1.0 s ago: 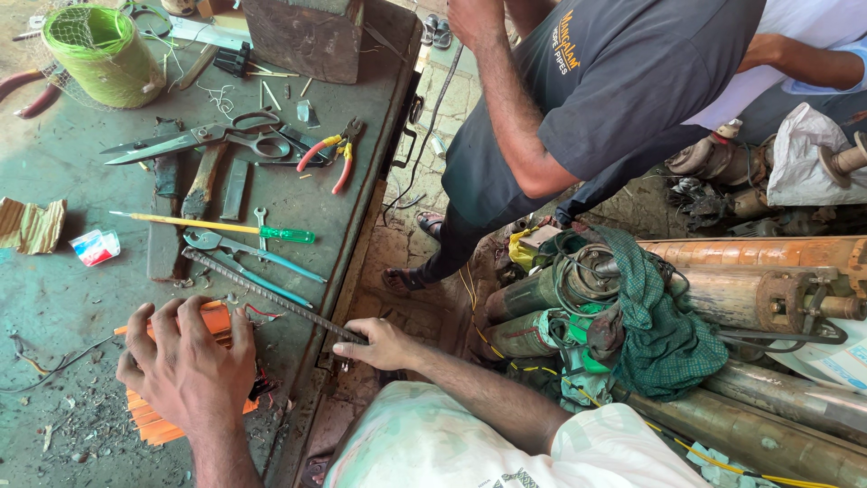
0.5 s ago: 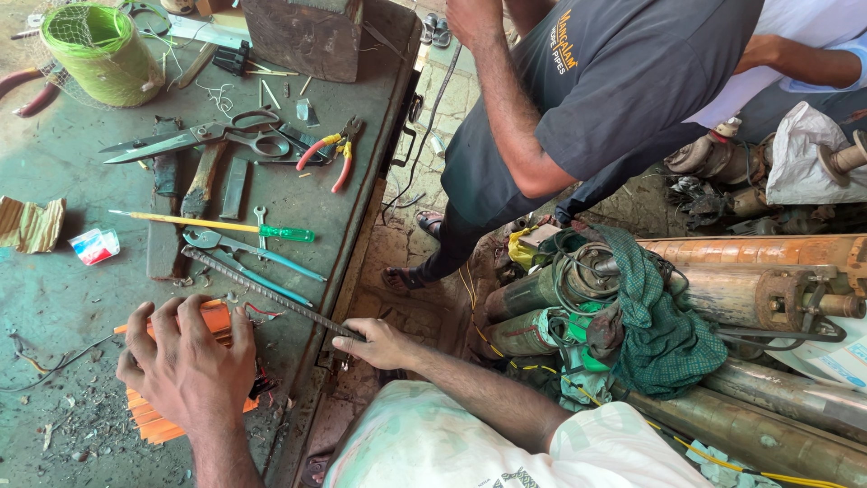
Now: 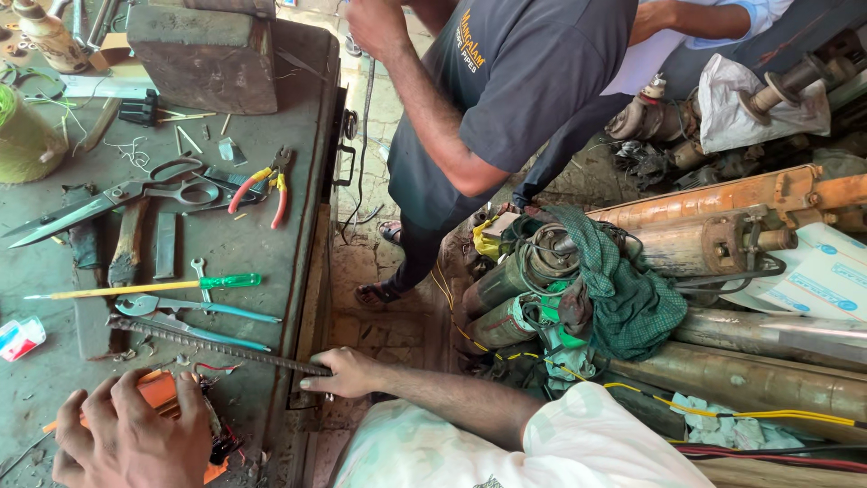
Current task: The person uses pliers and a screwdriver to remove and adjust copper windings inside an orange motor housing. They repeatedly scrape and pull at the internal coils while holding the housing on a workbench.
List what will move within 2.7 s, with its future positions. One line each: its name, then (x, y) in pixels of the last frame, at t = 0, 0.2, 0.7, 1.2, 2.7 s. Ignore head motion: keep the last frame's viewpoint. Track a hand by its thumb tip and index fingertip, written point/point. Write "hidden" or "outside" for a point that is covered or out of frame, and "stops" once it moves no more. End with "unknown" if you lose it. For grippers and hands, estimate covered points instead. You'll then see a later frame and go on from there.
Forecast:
left hand: (177, 392)/(146, 399) (178, 396)/(148, 401) (180, 387)/(145, 396) (180, 383)/(142, 392) (181, 368)/(147, 375)
right hand: (300, 388)/(312, 383) (300, 389)/(311, 384) (300, 388)/(310, 380) (298, 386)/(308, 378) (312, 358)/(311, 349)

